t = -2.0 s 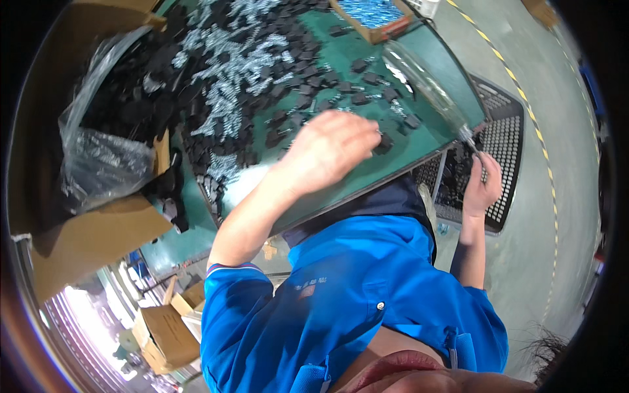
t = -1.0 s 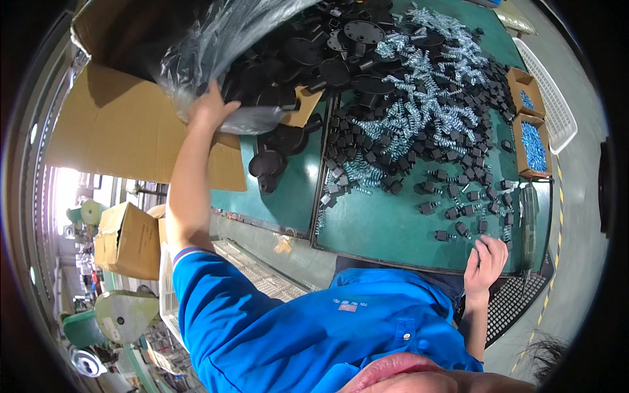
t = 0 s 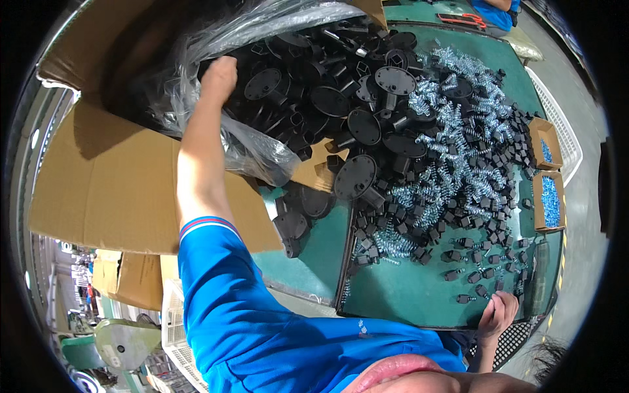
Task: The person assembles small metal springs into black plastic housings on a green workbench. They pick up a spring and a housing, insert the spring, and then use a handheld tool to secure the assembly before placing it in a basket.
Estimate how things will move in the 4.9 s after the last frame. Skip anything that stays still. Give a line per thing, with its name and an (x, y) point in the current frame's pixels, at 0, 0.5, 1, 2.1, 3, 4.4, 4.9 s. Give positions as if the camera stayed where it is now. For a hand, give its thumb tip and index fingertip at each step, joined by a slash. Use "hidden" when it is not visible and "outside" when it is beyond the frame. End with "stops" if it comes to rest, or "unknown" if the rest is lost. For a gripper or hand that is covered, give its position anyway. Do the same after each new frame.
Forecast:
round black plastic housing: hidden hidden hidden hidden hidden (432, 302) (449, 327)
black button with spring: (464, 299) (464, 299) (464, 299) (464, 299) (460, 294) (486, 303) (491, 305)
clear plastic bag: (192, 98) (197, 84) (211, 121) (288, 173) (346, 181) stops
left hand: (238, 70)/(230, 61) (237, 82)/(229, 78) (273, 104)/(261, 103) (332, 189)/(335, 171) (414, 257)/(412, 237) (436, 315)/(457, 293) (460, 323)/(463, 299)
right hand: (494, 301)/(497, 296) (491, 303)/(494, 298) (488, 305)/(489, 301) (488, 308)/(491, 304) (461, 301)/(461, 290) (478, 308)/(485, 294) (483, 309)/(492, 296)

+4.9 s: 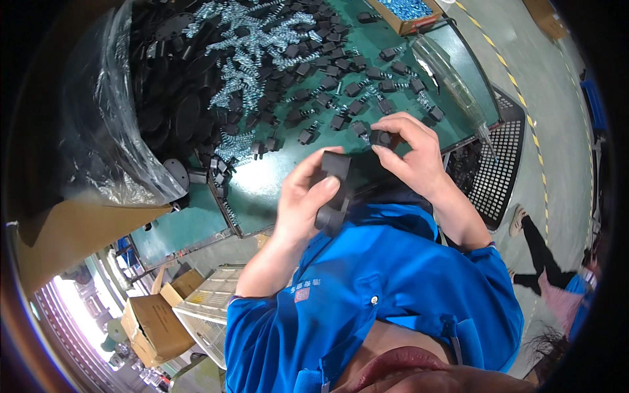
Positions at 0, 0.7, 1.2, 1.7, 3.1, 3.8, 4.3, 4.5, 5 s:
dark green electric screwdriver: (447, 84) (447, 84) (447, 84) (447, 84) (510, 81) (489, 76) (516, 87) (514, 91) (525, 113)
round black plastic housing: (333, 192) (344, 189) (346, 190) (347, 190) (344, 156) stops
black button with spring: (380, 139) (361, 157) (356, 156) hidden hidden hidden hidden hidden hidden
small blue screw: hidden hidden hidden hidden hidden (420, 149) (447, 130) stops
left hand: (334, 180)/(337, 153) (326, 163)/(342, 134) (331, 169)/(343, 138) (354, 175)/(357, 153) (374, 159)/(376, 133) (381, 156)/(377, 138) (377, 158)/(375, 131) stops
right hand: (379, 149)/(375, 129) (360, 166)/(359, 142) (361, 167)/(356, 141) (367, 173)/(370, 154) (482, 103)/(487, 61) (491, 116)/(479, 43) (501, 96)/(515, 77) (487, 104)/(511, 79) (492, 124)/(499, 74)

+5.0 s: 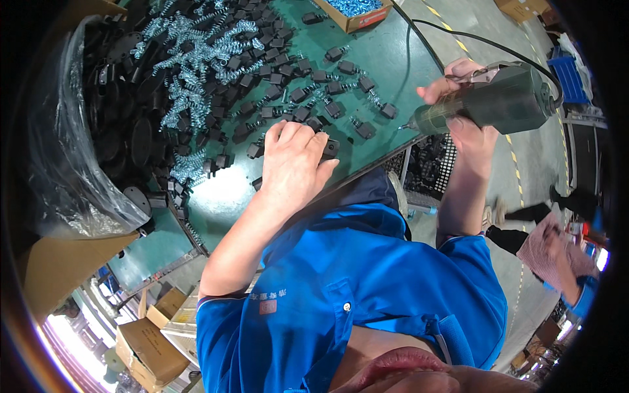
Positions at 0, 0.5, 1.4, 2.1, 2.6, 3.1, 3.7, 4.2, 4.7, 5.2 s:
dark green electric screwdriver: (486, 103) (474, 127) (420, 121) (425, 121) (406, 135) (401, 122) (398, 58) (409, 73) stops
round black plastic housing: (297, 163) (297, 166) (298, 168) (298, 168) (298, 167) (297, 166) (339, 191) (347, 199) (453, 190) hidden
small blue screw: (401, 128) (354, 140) (310, 151) (309, 150) hidden hidden hidden hidden hidden hidden
left hand: (329, 164)/(324, 137) (333, 163)/(327, 138) (334, 164)/(330, 138) (334, 162)/(330, 140) (338, 159)/(328, 142) (339, 158)/(330, 139) (309, 129)/(352, 136) (335, 152)/(362, 146) (373, 206)/(379, 186) (364, 192)/(367, 173)
right hand: (449, 118)/(455, 64) (495, 141)/(482, 50) (411, 146)/(391, 52) (418, 147)/(398, 54) (333, 159)/(346, 83) (315, 174)/(321, 105) (396, 81)/(413, 53) (369, 160)/(339, 140) (456, 105)/(461, 92) outside

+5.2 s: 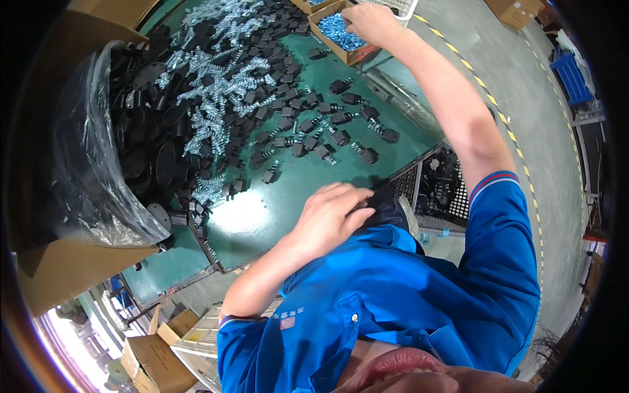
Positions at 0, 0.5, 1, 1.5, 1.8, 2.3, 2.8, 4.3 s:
dark green electric screwdriver: (398, 96) (398, 96) (398, 96) (398, 96) (410, 103) (399, 99) stops
black button with spring: (269, 176) (269, 176) (269, 176) (269, 176) (269, 176) (269, 176) (269, 176) (323, 179)
small blue screw: hidden hidden (482, 130) (465, 167) (453, 157) (462, 159) hidden hidden
left hand: (367, 212)/(370, 194) (416, 154)/(427, 132) (318, 52)/(315, 42) (404, 126)/(426, 103) (419, 136)/(441, 122) (427, 142)/(443, 125) (382, 242)/(380, 229) (177, 151)/(153, 161)
right hand: (350, 25)/(350, 21) (339, 18)/(342, 14) (487, 133)/(479, 123) (466, 172)/(466, 165) (454, 160)/(450, 153) (464, 161)/(462, 156) (407, 154)/(406, 138) (331, 195)/(327, 167)

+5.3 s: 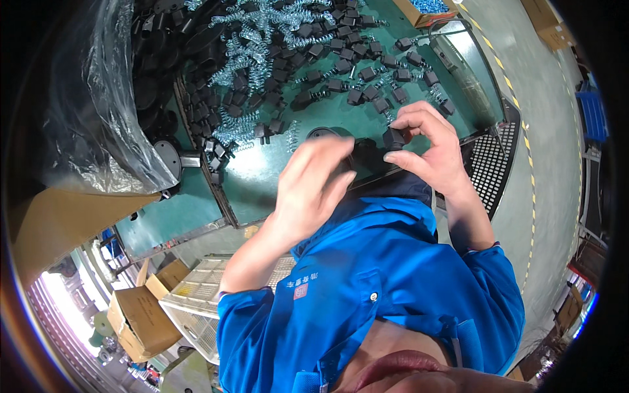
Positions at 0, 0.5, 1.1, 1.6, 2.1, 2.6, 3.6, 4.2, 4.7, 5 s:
dark green electric screwdriver: (462, 79) (462, 79) (462, 79) (462, 79) (462, 79) (462, 79) (466, 69) (506, 138) (501, 131) (495, 128)
round black plastic housing: (327, 145) (324, 151) (324, 151) (365, 172) (360, 176) (366, 177) (347, 149) stops
black button with spring: (394, 139) (395, 157) (425, 164) (415, 141) (384, 144) hidden hidden hidden hidden hidden
left hand: (350, 179)/(353, 152) (382, 163)/(380, 151) (375, 189)/(369, 166) (357, 140)/(366, 112) (349, 156)/(357, 123) (377, 158)/(377, 129) (379, 159)/(381, 133) (382, 159)/(384, 136) (384, 159)/(385, 137) (388, 156)/(384, 140)
right hand: (388, 157)/(394, 128) (389, 176)/(395, 144) (413, 175)/(411, 154) (399, 152)/(411, 124) (381, 157)/(387, 128) (389, 156)/(395, 130) (467, 94)/(477, 73) (470, 171)/(477, 92) (459, 158)/(451, 104) (423, 167)/(440, 76)

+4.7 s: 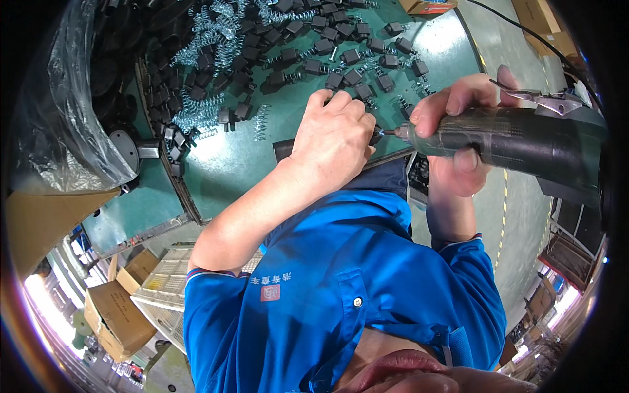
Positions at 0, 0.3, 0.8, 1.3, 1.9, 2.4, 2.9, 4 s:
dark green electric screwdriver: (511, 142) (509, 140) (505, 127) (502, 48) (460, 76) stops
round black plastic housing: (326, 140) (326, 141) (326, 141) (329, 139) (375, 172) (434, 196) hidden hidden
left hand: (363, 150)/(366, 127) (368, 148)/(364, 129) (368, 149)/(365, 132) (359, 148)/(361, 120) (368, 107)/(400, 120) (407, 156)/(414, 161) (388, 202)/(387, 194) (162, 171)/(158, 173)
right hand: (464, 167)/(453, 101) (422, 173)/(449, 69) (406, 166)/(429, 60) (487, 78)/(502, 51) (435, 127)/(410, 92) (454, 181)/(434, 148) (459, 70)/(460, 65) (500, 29)/(491, 24)

